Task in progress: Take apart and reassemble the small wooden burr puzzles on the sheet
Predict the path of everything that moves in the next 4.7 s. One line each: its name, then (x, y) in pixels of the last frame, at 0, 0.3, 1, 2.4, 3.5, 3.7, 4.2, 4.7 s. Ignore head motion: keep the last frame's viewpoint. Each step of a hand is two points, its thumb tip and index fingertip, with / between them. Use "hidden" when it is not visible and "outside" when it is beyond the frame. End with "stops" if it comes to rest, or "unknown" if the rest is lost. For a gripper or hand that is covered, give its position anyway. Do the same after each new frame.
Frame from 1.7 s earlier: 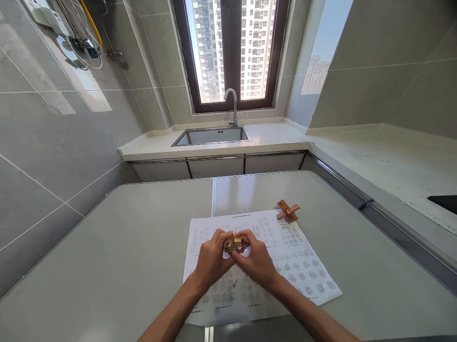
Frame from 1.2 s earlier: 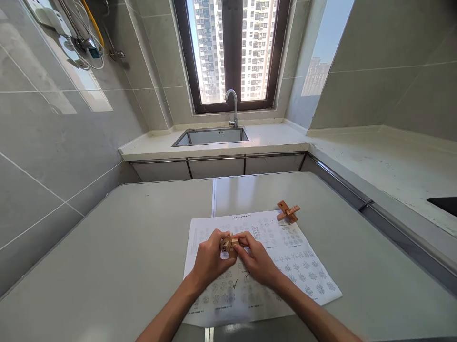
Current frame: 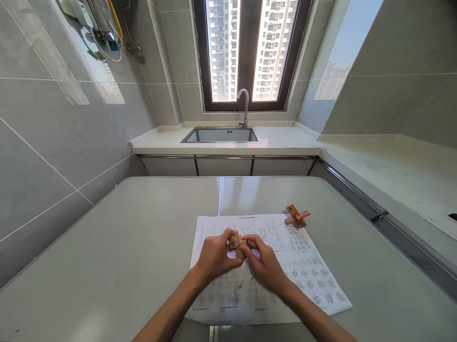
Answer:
light wooden burr puzzle: (235, 244) (235, 241) (239, 247) (249, 231) (280, 220) stops
left hand: (239, 253)/(238, 239) (249, 255)/(238, 237) (250, 266)/(242, 242) (241, 239)/(242, 227) (243, 242)/(241, 252) (242, 247)/(240, 258) stops
right hand: (245, 247)/(242, 242) (250, 239)/(243, 234) (248, 244)/(251, 260) (257, 229)/(252, 246) (247, 240)/(253, 249) (243, 252)/(251, 261) stops

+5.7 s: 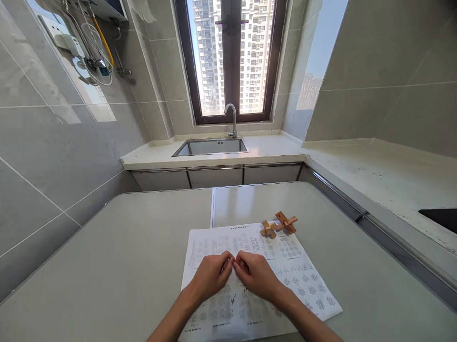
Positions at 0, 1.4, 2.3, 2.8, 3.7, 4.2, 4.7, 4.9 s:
reddish-brown wooden cross puzzle: (286, 223) (286, 223) (286, 223) (278, 216) (231, 257) stops
left hand: (231, 261)/(231, 272) (231, 261)/(231, 271) (230, 263)/(234, 269) (233, 261)/(235, 268) (234, 292)/(236, 241) (233, 271)/(231, 236) (234, 267)/(233, 244) (237, 271)/(235, 246)
right hand: (238, 264)/(243, 273) (238, 264)/(243, 273) (288, 221)/(280, 232) (276, 224)/(270, 234) (238, 261)/(233, 269) (238, 256)/(236, 262) (235, 261)/(237, 268) (233, 265)/(237, 271)

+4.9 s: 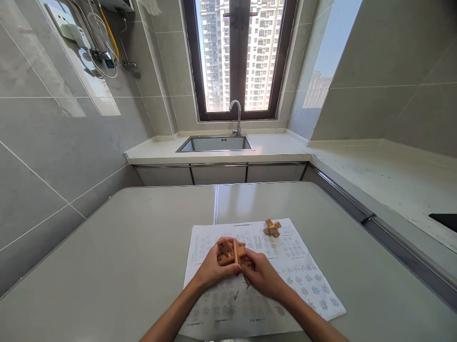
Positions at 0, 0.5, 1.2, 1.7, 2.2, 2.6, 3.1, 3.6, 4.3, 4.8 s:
reddish-brown wooden cross puzzle: (231, 253) (220, 247) (224, 278) (223, 277) (232, 270) (242, 252) (238, 254) (249, 252) (248, 251) (253, 253)
flat notched wooden slat: hidden (228, 241) (227, 238) (212, 235) (203, 232) (205, 238) stops
flat notched wooden slat: hidden hidden (217, 283) (215, 281) (226, 274) (236, 255) (233, 254) (235, 254) stops
left hand: (240, 268)/(238, 242) (225, 252)/(224, 226) (223, 242)/(227, 230) (219, 240)/(205, 222) (206, 240)/(206, 227) (226, 243)/(230, 248) (228, 243)/(227, 259) (231, 245)/(224, 260) stops
right hand: (236, 262)/(239, 268) (232, 266)/(237, 277) (233, 282)/(228, 257) (231, 277)/(227, 272) (235, 260)/(236, 260) (248, 241)/(245, 243) (250, 245)/(238, 243) (250, 246)/(244, 248) (249, 246)/(244, 247) (251, 246)/(248, 245)

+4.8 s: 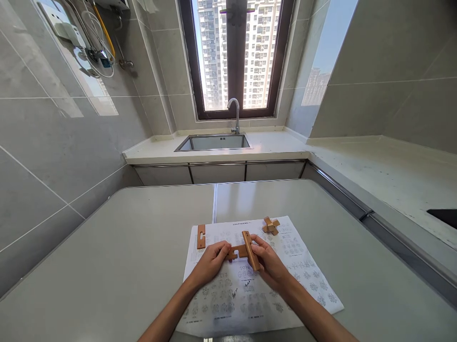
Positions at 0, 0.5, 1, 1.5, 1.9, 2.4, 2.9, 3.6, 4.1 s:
reddish-brown wooden cross puzzle: (251, 251) (249, 248) (242, 247) (233, 247) (205, 232) (209, 240) stops
flat notched wooden slat: (237, 252) (237, 251) (229, 236) (229, 237) (201, 226) (198, 229) (201, 229) (198, 233) (196, 235)
left hand: (231, 244)/(226, 259) (229, 243)/(231, 263) (228, 239)/(230, 236) (232, 246)/(233, 240) (206, 229)/(205, 227) (196, 228)/(195, 235) (203, 231)/(202, 235) (214, 242)/(221, 230) (228, 259)/(235, 260)
right hand: (249, 244)/(246, 243) (252, 240)/(247, 243) (244, 243)/(245, 242) (241, 247)/(240, 235) (242, 248)/(241, 241) (240, 250)/(239, 247) (238, 252)/(238, 250) (239, 250)/(239, 251) (262, 228)/(257, 232)

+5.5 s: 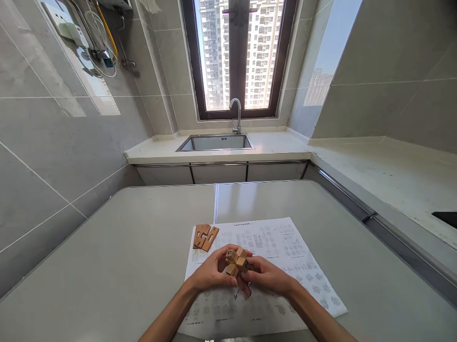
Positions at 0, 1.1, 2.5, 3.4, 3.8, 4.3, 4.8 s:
light wooden burr puzzle: (236, 261) (238, 269) (239, 252) (235, 252) (235, 252) (237, 249) (233, 251)
left hand: (238, 289)/(247, 255) (241, 307)/(248, 261) (246, 267)/(241, 242) (242, 260)/(239, 250) (243, 260)/(240, 249) (242, 257)/(239, 241) (239, 259)/(237, 247)
right hand: (242, 274)/(238, 284) (239, 286)/(241, 297) (243, 256)/(241, 254) (243, 250)/(242, 250) (244, 251)/(243, 250) (245, 248)/(242, 247) (242, 252)/(238, 250)

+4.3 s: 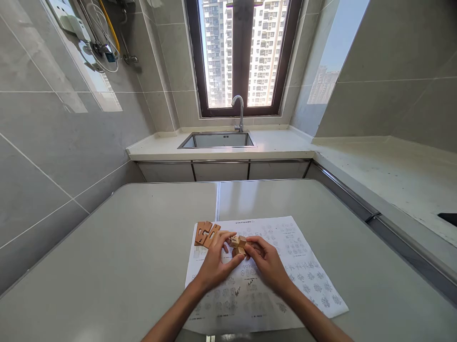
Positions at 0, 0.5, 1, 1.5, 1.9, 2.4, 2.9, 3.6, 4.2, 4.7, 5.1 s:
light wooden burr puzzle: (239, 246) (234, 248) (234, 249) (234, 248) (234, 249) (237, 251) (239, 245) (247, 239) (242, 241) (243, 241) (246, 243)
light notched wooden block: hidden hidden hidden hidden hidden hidden hidden (239, 249) (221, 230) stops
left hand: (243, 254)/(241, 238) (241, 256)/(238, 244) (242, 256)/(238, 252) (244, 252)/(239, 252) (235, 242)/(237, 242) (238, 246)/(240, 246) (245, 257)/(241, 238) (242, 260)/(240, 241) (239, 251)/(239, 249) (239, 249)/(242, 254) (239, 249)/(239, 256)

